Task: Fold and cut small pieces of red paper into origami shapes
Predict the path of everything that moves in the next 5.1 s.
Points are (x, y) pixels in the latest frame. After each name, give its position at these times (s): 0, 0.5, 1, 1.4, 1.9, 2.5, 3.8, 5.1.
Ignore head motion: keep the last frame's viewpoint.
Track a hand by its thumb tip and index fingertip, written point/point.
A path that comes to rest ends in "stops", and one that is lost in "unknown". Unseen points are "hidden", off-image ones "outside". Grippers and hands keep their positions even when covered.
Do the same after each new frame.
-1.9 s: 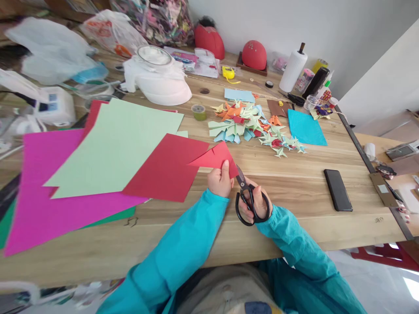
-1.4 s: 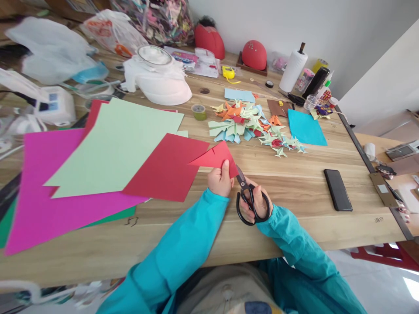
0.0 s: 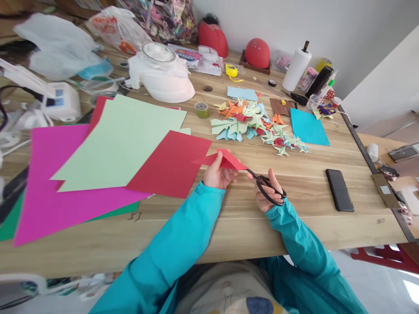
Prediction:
black-handled scissors: (261, 181) (261, 184) (256, 187) (256, 190) (259, 186) (257, 187) stops
left hand: (221, 151)/(233, 150) (222, 150)/(234, 157) (218, 148)/(232, 152) (216, 147)/(229, 153) (218, 149)/(227, 154) (236, 162)/(240, 163) (241, 160)/(239, 168) (235, 160)/(240, 162)
right hand: (271, 169)/(246, 174) (273, 170)/(253, 185) (265, 174)/(239, 185) (270, 174)/(237, 191) (271, 170)/(240, 182) (268, 172)/(240, 186) (262, 175)/(234, 188) (271, 173)/(236, 185)

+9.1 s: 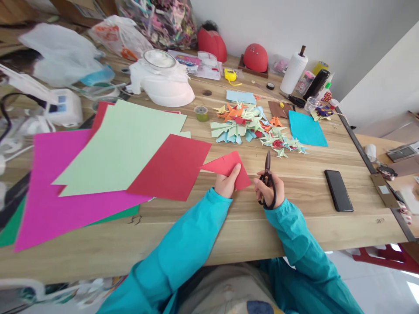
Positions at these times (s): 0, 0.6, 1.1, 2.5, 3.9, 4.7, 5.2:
black-handled scissors: (267, 178) (270, 177) (265, 190) (249, 191) (263, 189) stops
small red folded paper: (229, 166) (243, 191) (257, 174) (233, 157) (233, 171) stops
left hand: (239, 165)/(239, 164) (247, 173)/(251, 181) (251, 181)/(249, 165) (227, 158)/(236, 161) (242, 174)/(244, 171) (246, 176)/(246, 177) (247, 177)/(247, 180)
right hand: (254, 179)/(258, 175) (256, 181)/(261, 170) (255, 179)/(255, 179) (258, 179)/(232, 192) (271, 176)/(243, 185) (270, 180)/(246, 184) (275, 175)/(244, 179)

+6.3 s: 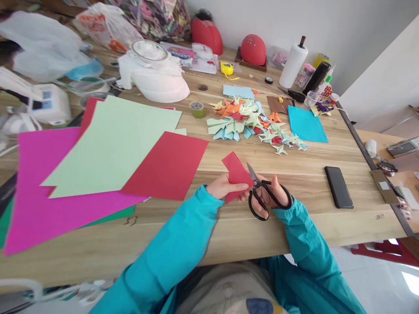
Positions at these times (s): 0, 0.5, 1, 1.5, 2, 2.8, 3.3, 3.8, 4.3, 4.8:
black-handled scissors: (263, 188) (264, 188) (264, 187) (264, 187) (272, 181) (273, 173) (271, 174) (270, 175) (276, 173) (270, 174)
small red folded paper: (238, 175) (238, 176) (240, 179) (237, 179) (238, 175) (243, 176) (243, 174) (245, 175) (251, 172) (248, 174)
left hand: (248, 185)/(250, 186) (243, 173)/(245, 171) (245, 175)/(246, 173) (242, 175)/(242, 174) (241, 174)/(241, 169) (245, 181)/(249, 163) (244, 181)/(246, 160) (246, 184)/(250, 167) (242, 186)/(248, 163) (247, 183)/(248, 164)
right hand: (274, 175)/(243, 178) (276, 173)/(245, 177) (274, 171)/(246, 174) (278, 167)/(246, 174) (284, 166)/(254, 167) (259, 182)/(263, 166) (257, 184)/(261, 167) (255, 182)/(261, 168) (262, 177)/(267, 165) (261, 178)/(265, 164)

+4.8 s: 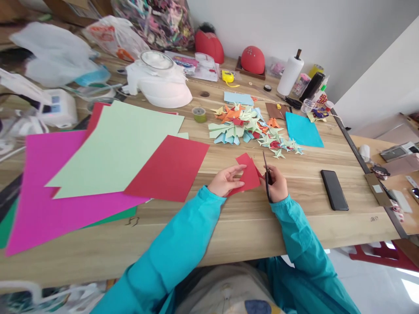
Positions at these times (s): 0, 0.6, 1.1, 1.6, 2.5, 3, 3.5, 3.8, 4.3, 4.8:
black-handled scissors: (268, 176) (288, 173) (295, 173) (294, 173) (295, 177) stops
small red folded paper: (247, 176) (197, 175) (227, 165) (245, 171) (246, 172) (243, 168) (245, 167) stops
small red paper strip: (243, 160) (189, 160) (181, 168) stops
left hand: (246, 184)/(247, 167) (198, 182)/(197, 164) (228, 171)/(220, 151) (247, 176)/(241, 166) (246, 176)/(242, 166) (248, 182)/(241, 177) (249, 182)/(242, 179) (249, 181)/(244, 177) (249, 180)/(244, 178) (245, 173)/(242, 176)
right hand: (259, 180)/(263, 167) (285, 177)/(292, 170) (292, 178)/(299, 170) (293, 179)/(300, 172) (258, 180)/(258, 176) (250, 174)/(249, 179) (253, 172)/(252, 177) stops

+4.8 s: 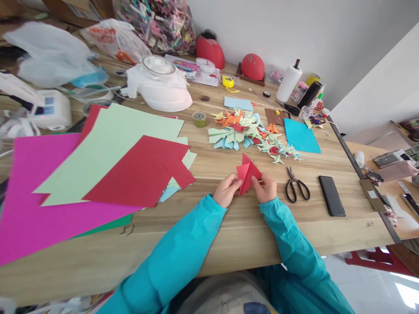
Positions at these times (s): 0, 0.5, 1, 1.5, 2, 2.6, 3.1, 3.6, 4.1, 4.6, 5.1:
small red folded paper: (247, 174) (248, 170) (244, 173) (245, 172) (244, 172) (243, 168) (247, 173) (246, 176) (248, 175) (247, 175) (244, 182)
left hand: (246, 180)/(242, 182) (237, 176)/(237, 172) (237, 172)/(235, 169) (229, 169)/(234, 168) (229, 169)/(233, 168) (233, 171)/(233, 162) (239, 184)/(241, 172) (243, 187)/(244, 179) (245, 180)/(246, 179) (242, 177)/(239, 178) (234, 182)/(231, 186)
right hand: (252, 177)/(254, 182) (262, 171)/(260, 178) (259, 172)/(261, 180) (264, 170)/(263, 173) (259, 172)/(263, 166) (255, 181)/(247, 173) (253, 183)/(253, 177) (249, 189)/(249, 179) (252, 179)/(251, 176) (253, 176)/(254, 178) (254, 181)/(256, 184)

